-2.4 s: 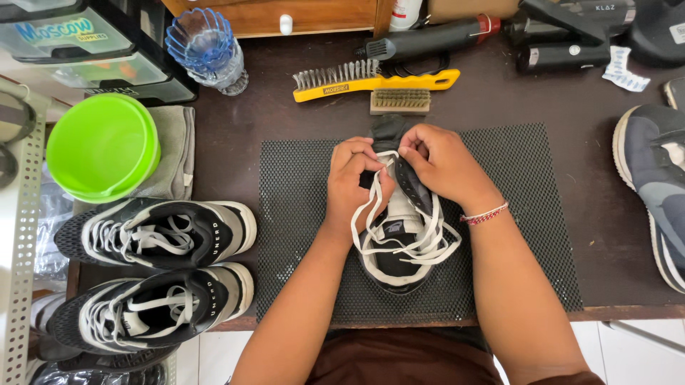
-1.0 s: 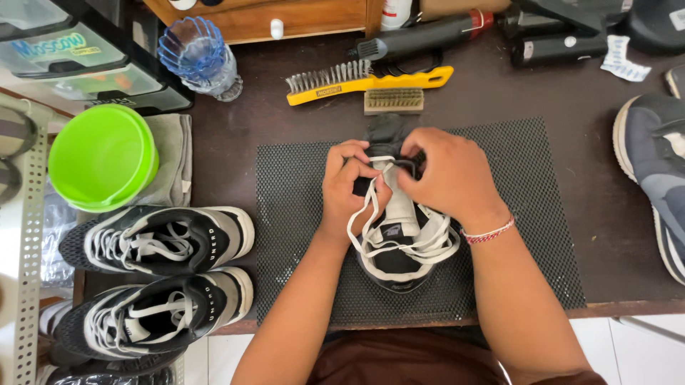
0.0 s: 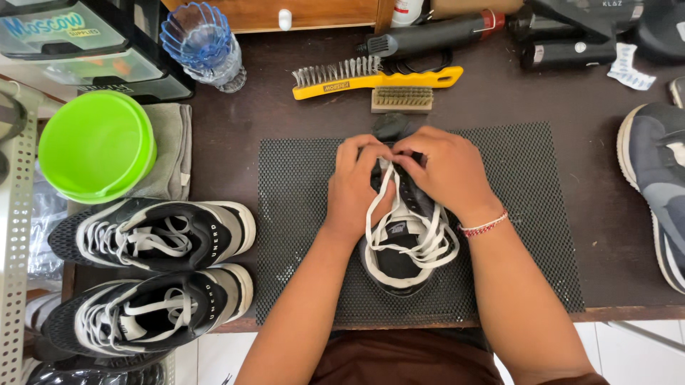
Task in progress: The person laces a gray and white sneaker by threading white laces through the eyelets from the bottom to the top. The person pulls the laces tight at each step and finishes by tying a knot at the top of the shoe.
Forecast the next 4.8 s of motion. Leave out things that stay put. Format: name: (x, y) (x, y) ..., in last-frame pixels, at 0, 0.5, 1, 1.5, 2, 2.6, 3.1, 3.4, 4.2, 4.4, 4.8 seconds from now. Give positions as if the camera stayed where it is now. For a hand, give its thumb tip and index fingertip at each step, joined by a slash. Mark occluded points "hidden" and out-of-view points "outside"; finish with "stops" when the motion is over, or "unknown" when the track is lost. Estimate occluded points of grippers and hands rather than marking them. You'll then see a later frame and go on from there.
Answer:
gray and white sneaker: (398, 216) (398, 213) (398, 214) (404, 215) (406, 210) (405, 212) (404, 211) (411, 209) stops
white shoelace: (411, 227) (411, 226) (409, 223) (422, 223) (458, 184) (433, 223) (425, 218) (409, 209) (425, 215) (422, 215) (429, 191)
left hand: (387, 176)/(388, 161) (386, 161)/(393, 164) (392, 163)/(374, 145) (384, 160)/(404, 145) (414, 187)/(399, 175) (403, 178)/(401, 159) (391, 175)/(390, 161) (344, 198)/(349, 181) (399, 210)/(391, 208) (405, 192)/(391, 191) (408, 240)/(388, 265)
right hand: (401, 157)/(395, 151) (404, 162)/(403, 156) (405, 155)/(397, 150) (410, 170)/(415, 124) (510, 97)/(491, 103) (415, 162)/(405, 146) (405, 156)/(411, 159) (418, 153)/(429, 164) (417, 191)/(403, 172) (401, 168)/(397, 167) (431, 128)/(425, 132)

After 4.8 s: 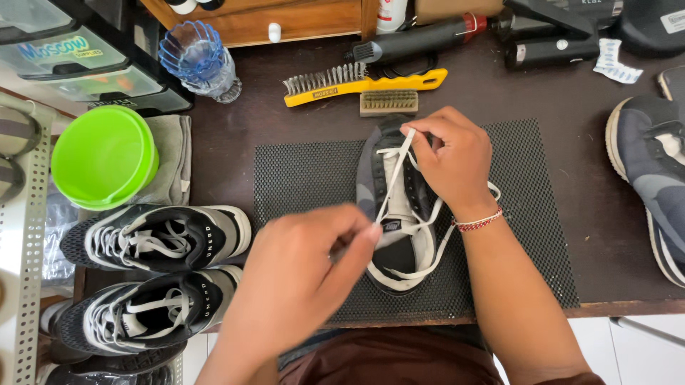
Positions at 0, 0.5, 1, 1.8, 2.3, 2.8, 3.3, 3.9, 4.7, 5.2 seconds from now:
white shoelace: (405, 187) (394, 199) (426, 161) (416, 174) (429, 153) (433, 161) (396, 144) (420, 140) (426, 142) (425, 153)
left hand: (374, 232)/(359, 256) (387, 231)/(355, 267) (371, 165)/(348, 189) (345, 190)/(358, 216) (339, 182)/(349, 207) (376, 204)/(379, 208) (366, 152)/(367, 150) (377, 155)/(368, 154) (371, 156)/(357, 150) (370, 155)/(342, 94)
right hand: (411, 128)/(405, 133) (416, 136)/(402, 125) (460, 108)/(445, 107) (409, 170)/(373, 115) (490, 49)/(476, 98) (470, 32)/(470, 76) (400, 152)/(401, 156) (392, 173)/(388, 165) (381, 167)/(378, 164) (380, 179)/(383, 175)

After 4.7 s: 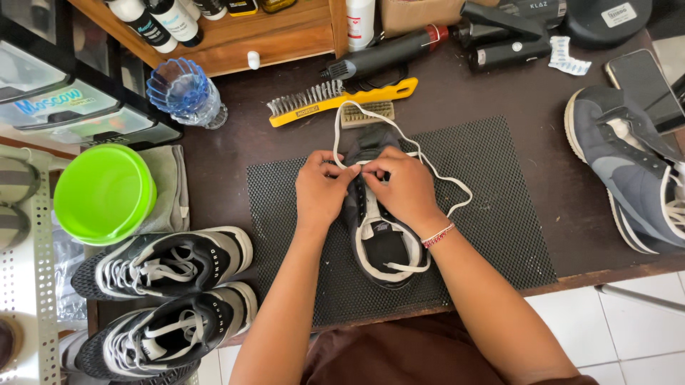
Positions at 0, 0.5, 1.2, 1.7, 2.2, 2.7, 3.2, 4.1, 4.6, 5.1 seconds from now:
white shoelace: (405, 148) (404, 160) (406, 150) (408, 154) (406, 194) (401, 188) (403, 193) (401, 174) (376, 178) (409, 183)
left hand: (355, 166)/(342, 161) (354, 169)/(322, 117) (376, 211)/(348, 167) (360, 185)/(355, 181) (349, 179)/(339, 180) (347, 189)/(339, 175) (345, 193)/(342, 179) (363, 195)/(361, 165) (360, 190)/(350, 175) (352, 189)/(345, 179)
right hand: (366, 175)/(363, 173) (366, 187)/(369, 182) (382, 181)/(388, 179) (380, 179)/(382, 177) (460, 176)/(448, 180) (405, 158)/(403, 148) (401, 159)/(399, 157) (408, 80)/(406, 79) (378, 197)/(382, 190) (451, 178)/(452, 184)

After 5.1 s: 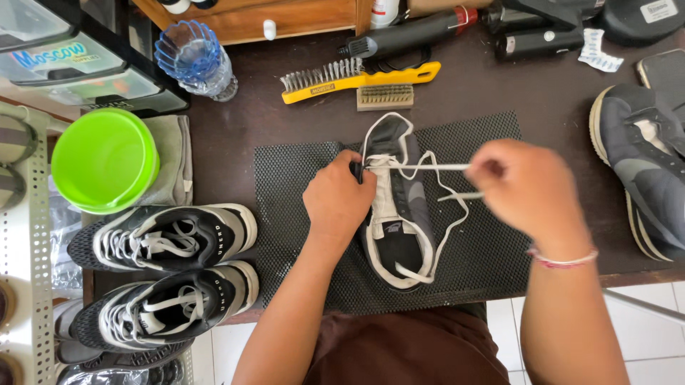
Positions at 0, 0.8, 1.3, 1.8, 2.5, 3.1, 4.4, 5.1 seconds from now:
white shoelace: (426, 171) (399, 176) (393, 176) (400, 196) (402, 199) (398, 203) (436, 193) (441, 179)
left hand: (365, 174)/(358, 163) (366, 172)/(359, 160) (368, 172)/(359, 158) (364, 169)/(355, 153) (378, 178)/(378, 137) (384, 183)/(392, 114) (403, 161)/(405, 153) (383, 151)/(391, 137)
right hand: (471, 169)/(470, 175) (390, 192)/(406, 174) (387, 179)/(389, 175) (410, 222)/(407, 227) (396, 185)/(414, 185) (396, 175)/(413, 181) (466, 136)/(466, 170) (492, 159)/(493, 150)

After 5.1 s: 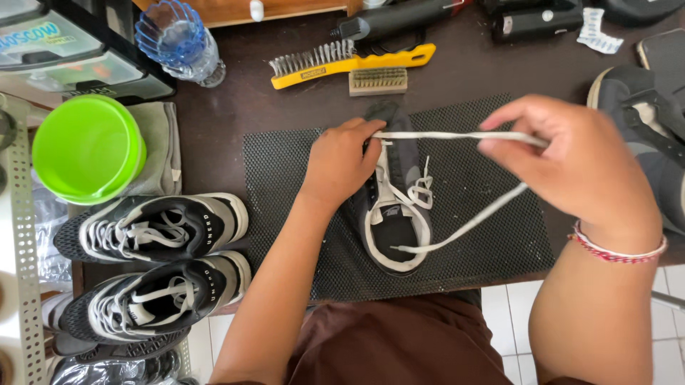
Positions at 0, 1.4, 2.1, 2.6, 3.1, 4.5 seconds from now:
white shoelace: (433, 166) (417, 181) (422, 176) (404, 116) (395, 135) (387, 144)
left hand: (375, 139)/(384, 124) (390, 135)/(386, 128) (414, 136)/(429, 115) (279, 67)/(288, 52) (350, 111)/(299, 55) (389, 153)/(386, 147)
right hand: (485, 144)/(487, 136) (415, 145)/(418, 162) (430, 141)/(444, 178) (556, 134)/(555, 170) (435, 158)/(438, 162) (402, 143)/(400, 141)

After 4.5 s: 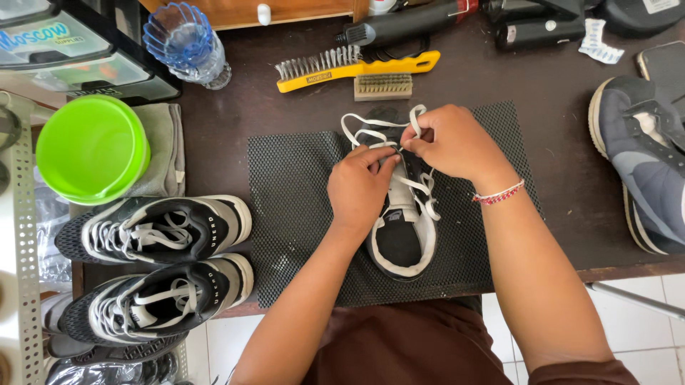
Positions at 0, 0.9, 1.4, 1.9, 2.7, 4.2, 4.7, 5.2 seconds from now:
white shoelace: (392, 148) (394, 143) (395, 140) (385, 168) (404, 160) (395, 187) (394, 200) (395, 202)
left hand: (394, 156)/(392, 150) (397, 160)/(394, 154) (396, 164)/(394, 164) (287, 203)/(296, 204) (395, 169)/(387, 167) (376, 233)/(373, 240) (379, 211)/(378, 211) (389, 173)/(384, 167)
right hand: (407, 147)/(405, 145) (407, 152)/(413, 148) (416, 153)/(429, 128) (420, 156)/(427, 134) (410, 160)/(418, 144) (421, 152)/(421, 154) (411, 146)/(403, 143) (399, 154)/(406, 151)

